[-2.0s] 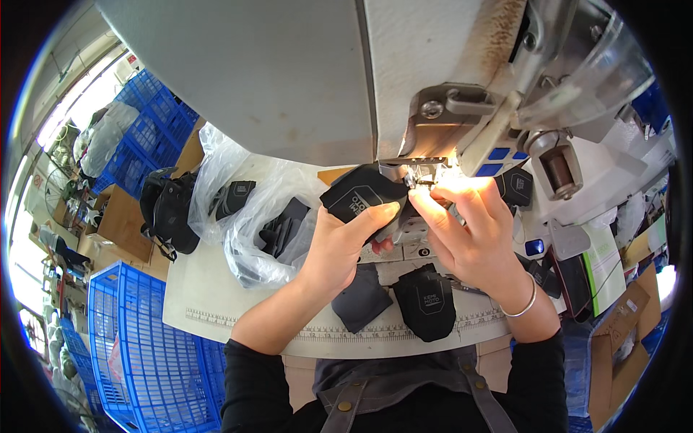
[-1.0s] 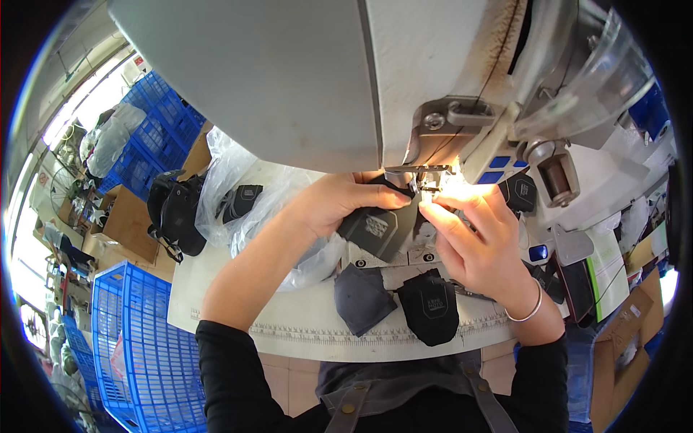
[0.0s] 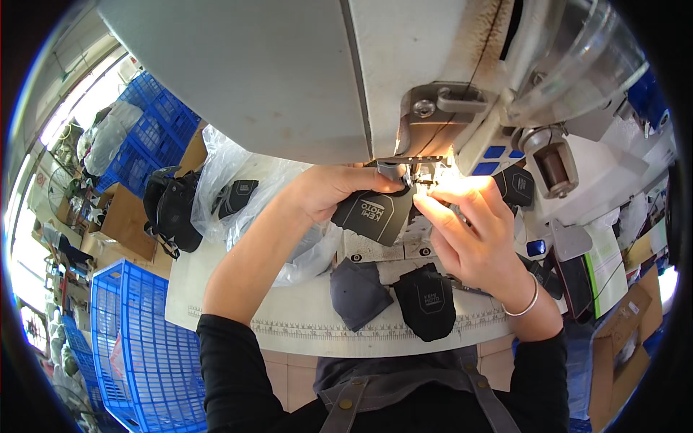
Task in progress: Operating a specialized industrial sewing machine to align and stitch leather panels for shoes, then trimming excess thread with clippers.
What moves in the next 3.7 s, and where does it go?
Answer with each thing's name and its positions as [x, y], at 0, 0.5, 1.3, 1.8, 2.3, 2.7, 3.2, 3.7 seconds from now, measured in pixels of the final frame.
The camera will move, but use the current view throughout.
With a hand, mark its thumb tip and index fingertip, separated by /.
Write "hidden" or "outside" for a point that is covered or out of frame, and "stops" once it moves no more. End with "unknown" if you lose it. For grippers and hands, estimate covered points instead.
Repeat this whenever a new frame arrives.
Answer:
black leather panel with logo: [374, 212] [375, 208] [372, 205] [387, 207] stops
left hand: [395, 182]/[403, 178] [394, 182]/[403, 174] [396, 193]/[399, 178] [401, 213]/[402, 217] stops
right hand: [447, 224]/[428, 203] [446, 223]/[425, 200] [443, 222]/[421, 202] [434, 226]/[424, 236] [435, 226]/[426, 234] [431, 226]/[423, 236] [434, 227]/[426, 236] [427, 225]/[425, 238]

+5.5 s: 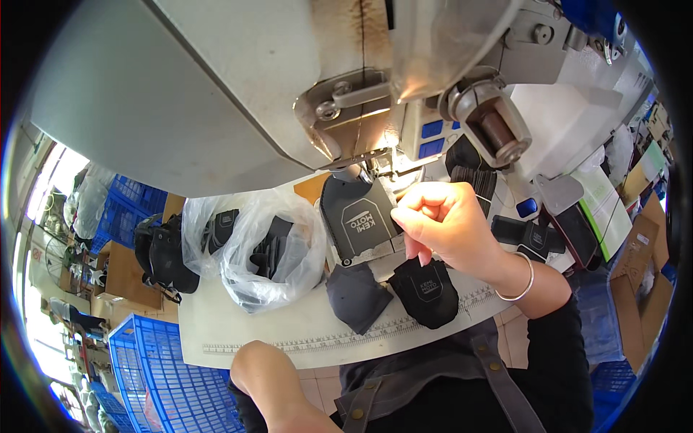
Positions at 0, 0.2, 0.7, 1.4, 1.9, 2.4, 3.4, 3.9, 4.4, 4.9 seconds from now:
black leather panel with logo: [358, 215] [346, 222] [349, 221] [347, 221] [348, 221] [357, 215] [357, 209] [351, 210] stops
right hand: [394, 217]/[400, 233] [389, 221]/[396, 238] [391, 220]/[397, 237] [391, 222]/[397, 238] [391, 222]/[395, 237] [391, 218]/[398, 238] [395, 212]/[403, 230] [394, 193]/[405, 219] [394, 213]/[401, 234] [404, 210]/[398, 228]

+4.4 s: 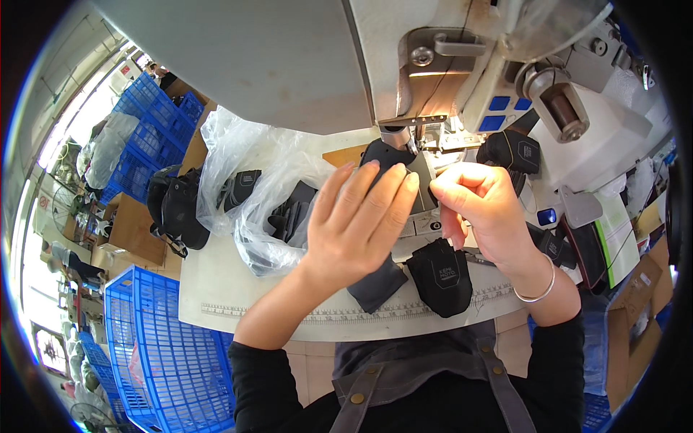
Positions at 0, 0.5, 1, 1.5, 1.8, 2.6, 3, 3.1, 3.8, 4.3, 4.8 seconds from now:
black leather panel with logo: [396, 170] [398, 172] [396, 173] [396, 173] [397, 169] [396, 165] [394, 166] [394, 165] [392, 162] [390, 156] [404, 165]
left hand: [398, 212]/[405, 185] [400, 207]/[410, 186] [398, 207]/[413, 185] [399, 207]/[412, 186] [403, 203]/[415, 184] [391, 200]/[401, 184] [394, 215]/[403, 196] [395, 217]/[403, 198] [401, 210]/[407, 193] [396, 197]/[405, 180] [395, 173]/[402, 162]
right hand: [439, 186]/[442, 208] [448, 186]/[439, 203] [443, 193]/[439, 206] [446, 193]/[440, 207] [447, 197]/[445, 184] [444, 188]/[446, 182] [447, 197]/[445, 194] [448, 199]/[445, 195] [448, 193]/[444, 187] [447, 186]/[440, 177] [446, 188]/[439, 173]

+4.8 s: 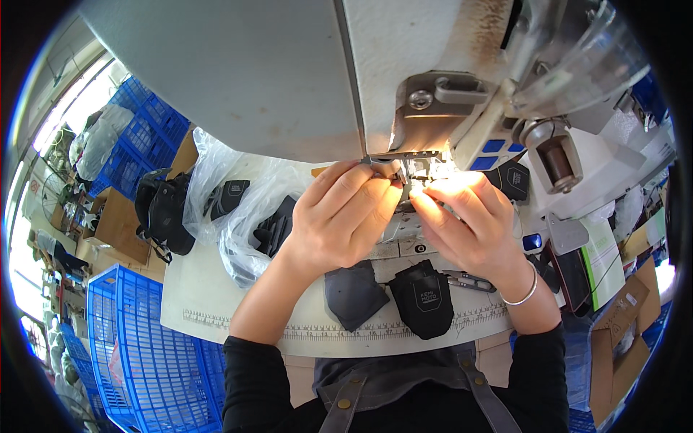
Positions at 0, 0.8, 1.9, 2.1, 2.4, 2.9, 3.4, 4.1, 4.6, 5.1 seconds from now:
right hand: [433, 214]/[426, 200] [479, 243]/[470, 219] [570, 248]/[572, 235] [570, 248]/[570, 236] [566, 248]/[566, 239] [566, 248]/[566, 238] [566, 248]/[566, 239] [567, 264]/[569, 253] [560, 268]/[560, 257] [557, 271]/[557, 260]

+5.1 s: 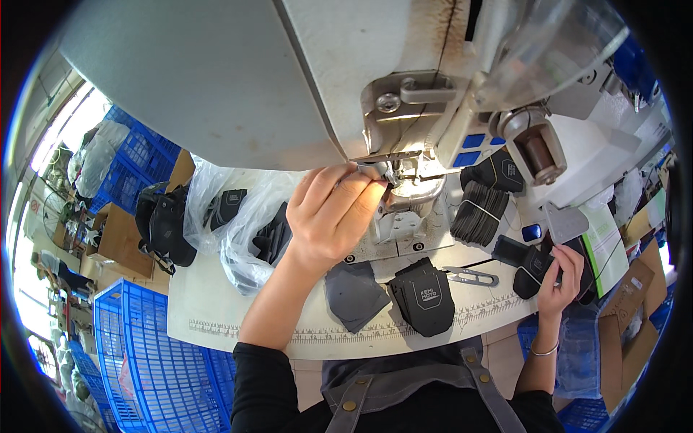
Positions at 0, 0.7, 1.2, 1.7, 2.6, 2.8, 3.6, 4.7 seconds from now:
right hand: [557, 261]/[557, 249] [552, 262]/[551, 252] [551, 262]/[551, 253] [551, 261]/[550, 252] [552, 264]/[552, 254] [551, 265]/[551, 255] [550, 266]/[550, 257] [544, 269]/[543, 259]

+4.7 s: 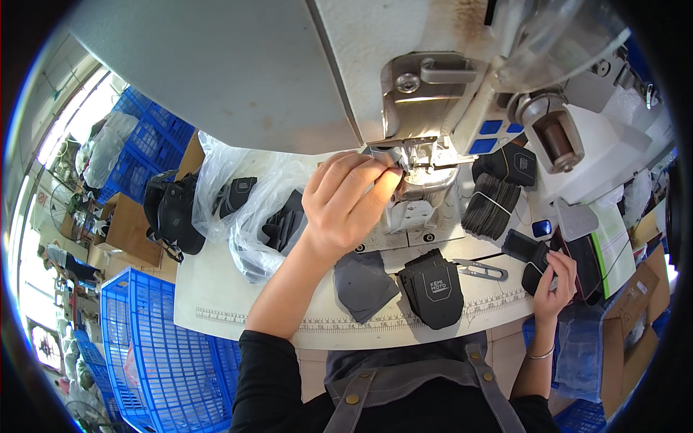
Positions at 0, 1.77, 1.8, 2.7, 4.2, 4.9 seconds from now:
black leather panel with logo: [398, 180] [435, 298] [437, 298] [441, 308] [240, 179] [243, 169]
metal thread clippers: [482, 270] [482, 270] [478, 270] [465, 281] [556, 403] [543, 377]
left hand: [388, 177]/[392, 172] [422, 275]/[427, 287] [422, 275]/[430, 290] [433, 289]/[445, 306] [232, 192]/[238, 177] [236, 177]/[244, 166]
right hand: [553, 266]/[552, 256] [484, 282]/[492, 263] [485, 282]/[492, 263] [465, 293]/[474, 265] outside [553, 417]/outside

